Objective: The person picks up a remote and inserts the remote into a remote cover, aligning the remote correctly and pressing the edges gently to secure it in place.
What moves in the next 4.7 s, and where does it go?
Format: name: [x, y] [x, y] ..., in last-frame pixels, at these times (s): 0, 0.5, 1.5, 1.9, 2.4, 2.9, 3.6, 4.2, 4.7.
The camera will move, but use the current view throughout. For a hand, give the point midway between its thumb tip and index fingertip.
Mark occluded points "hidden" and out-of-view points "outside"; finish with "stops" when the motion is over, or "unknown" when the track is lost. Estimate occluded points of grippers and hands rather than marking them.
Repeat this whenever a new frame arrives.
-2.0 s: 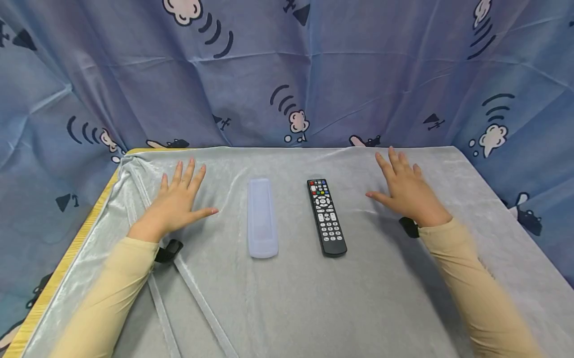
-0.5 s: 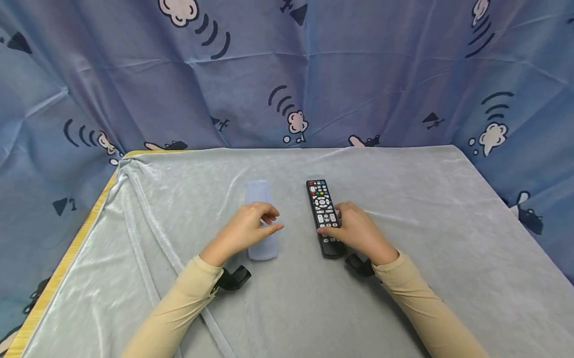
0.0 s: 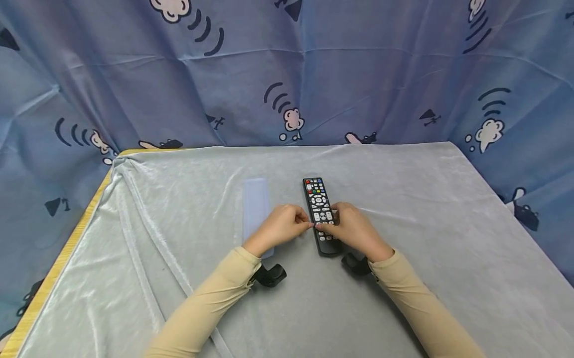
black remote control: [321, 216] [321, 215] [319, 212] [318, 210] [322, 201] [322, 206] [320, 214] stops
left hand: [320, 225] [322, 228] [330, 232] [331, 230] [336, 220] [329, 224] [322, 229] [305, 219] [254, 217]
right hand: [335, 217] [341, 215] [335, 212] [334, 211] [335, 210] [337, 215] [337, 221] [331, 213] [295, 216]

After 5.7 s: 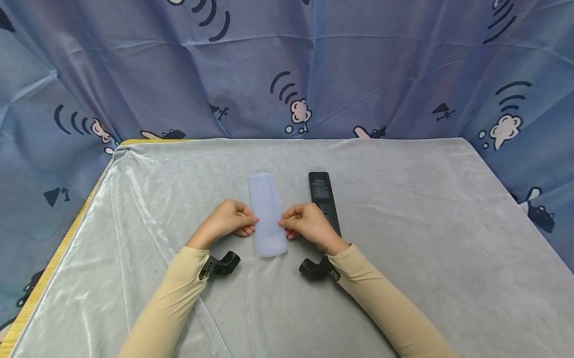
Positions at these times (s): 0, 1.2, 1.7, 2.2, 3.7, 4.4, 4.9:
left hand: [266, 221] [271, 217] [269, 207] [274, 209] [275, 202] stops
right hand: [289, 222] [287, 217] [292, 214] [293, 214] [343, 214] [336, 213] [341, 208]

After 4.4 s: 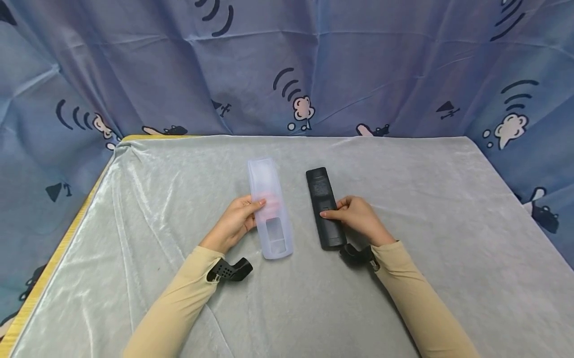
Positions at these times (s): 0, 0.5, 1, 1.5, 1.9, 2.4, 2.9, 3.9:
black remote control: [326, 208] [331, 204] [320, 207] [305, 218] [300, 223] [300, 228] [297, 225] [290, 222]
translucent silicone remote cover: [270, 208] [268, 205] [258, 193] [248, 185] [242, 182] [244, 178] [246, 174] [249, 181]
left hand: [277, 200] [275, 198] [264, 186] [255, 180] [252, 178] [258, 177] [263, 179] [262, 179]
right hand: [339, 211] [344, 207] [332, 213] [319, 224] [313, 226] [312, 229] [309, 227] [302, 223]

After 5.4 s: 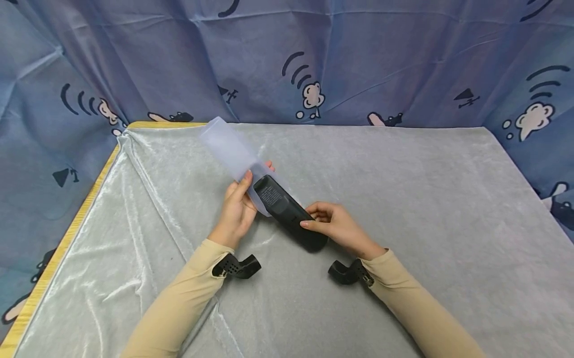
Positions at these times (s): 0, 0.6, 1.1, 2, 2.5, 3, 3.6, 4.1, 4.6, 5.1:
black remote control: [283, 206] [282, 207] [282, 207] [282, 206] [271, 200] [272, 200] [272, 201] [273, 201] [275, 199] [277, 197]
translucent silicone remote cover: [245, 167] [246, 167] [249, 167] [254, 171] [246, 166] [247, 166] [249, 167] [251, 168] [259, 173] [264, 177]
left hand: [267, 167] [268, 167] [273, 169] [279, 174] [268, 167] [270, 168] [273, 170] [276, 172] [284, 178] [291, 183]
right hand: [310, 221] [310, 222] [309, 222] [309, 221] [305, 232] stops

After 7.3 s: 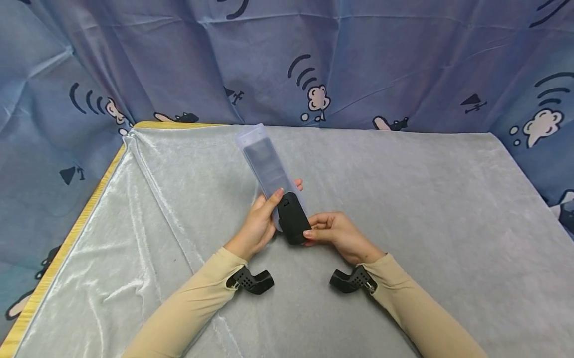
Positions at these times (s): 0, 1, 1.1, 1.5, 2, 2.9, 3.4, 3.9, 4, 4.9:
black remote control: [278, 190] [273, 188] [274, 188] [273, 187] [273, 184] [270, 181] [272, 185] [280, 191] [280, 191] [276, 188]
translucent silicone remote cover: [271, 178] [268, 180] [269, 180] [269, 179] [270, 179] [269, 179] [271, 183] [279, 188] stops
left hand: [298, 185] [291, 181] [291, 181] [292, 182] [295, 184] [301, 194] [297, 192] [306, 198] [306, 198] [298, 192]
right hand: [312, 233] [310, 234] [310, 234] [310, 233] [309, 231] [310, 227] [322, 216] [319, 217] stops

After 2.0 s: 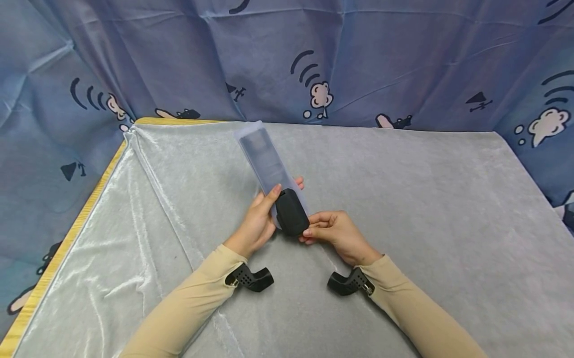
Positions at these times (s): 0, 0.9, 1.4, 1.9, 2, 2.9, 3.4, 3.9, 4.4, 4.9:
black remote control: [274, 182] [272, 179] [274, 183] [282, 189] [282, 189] [278, 186] [274, 183] [286, 188] [300, 199] [326, 179]
translucent silicone remote cover: [272, 177] [271, 177] [273, 181] [281, 186] [281, 186] [278, 185] [274, 183] [286, 188] [300, 199] [326, 178]
left hand: [297, 182] [303, 192] [299, 191] [308, 196] [308, 196] [300, 191] [296, 188] [309, 205] [319, 219] [297, 223]
right hand: [311, 229] [311, 226] [324, 215] [321, 215] [321, 215] [320, 219] [317, 224] [321, 203] [309, 179] [339, 161]

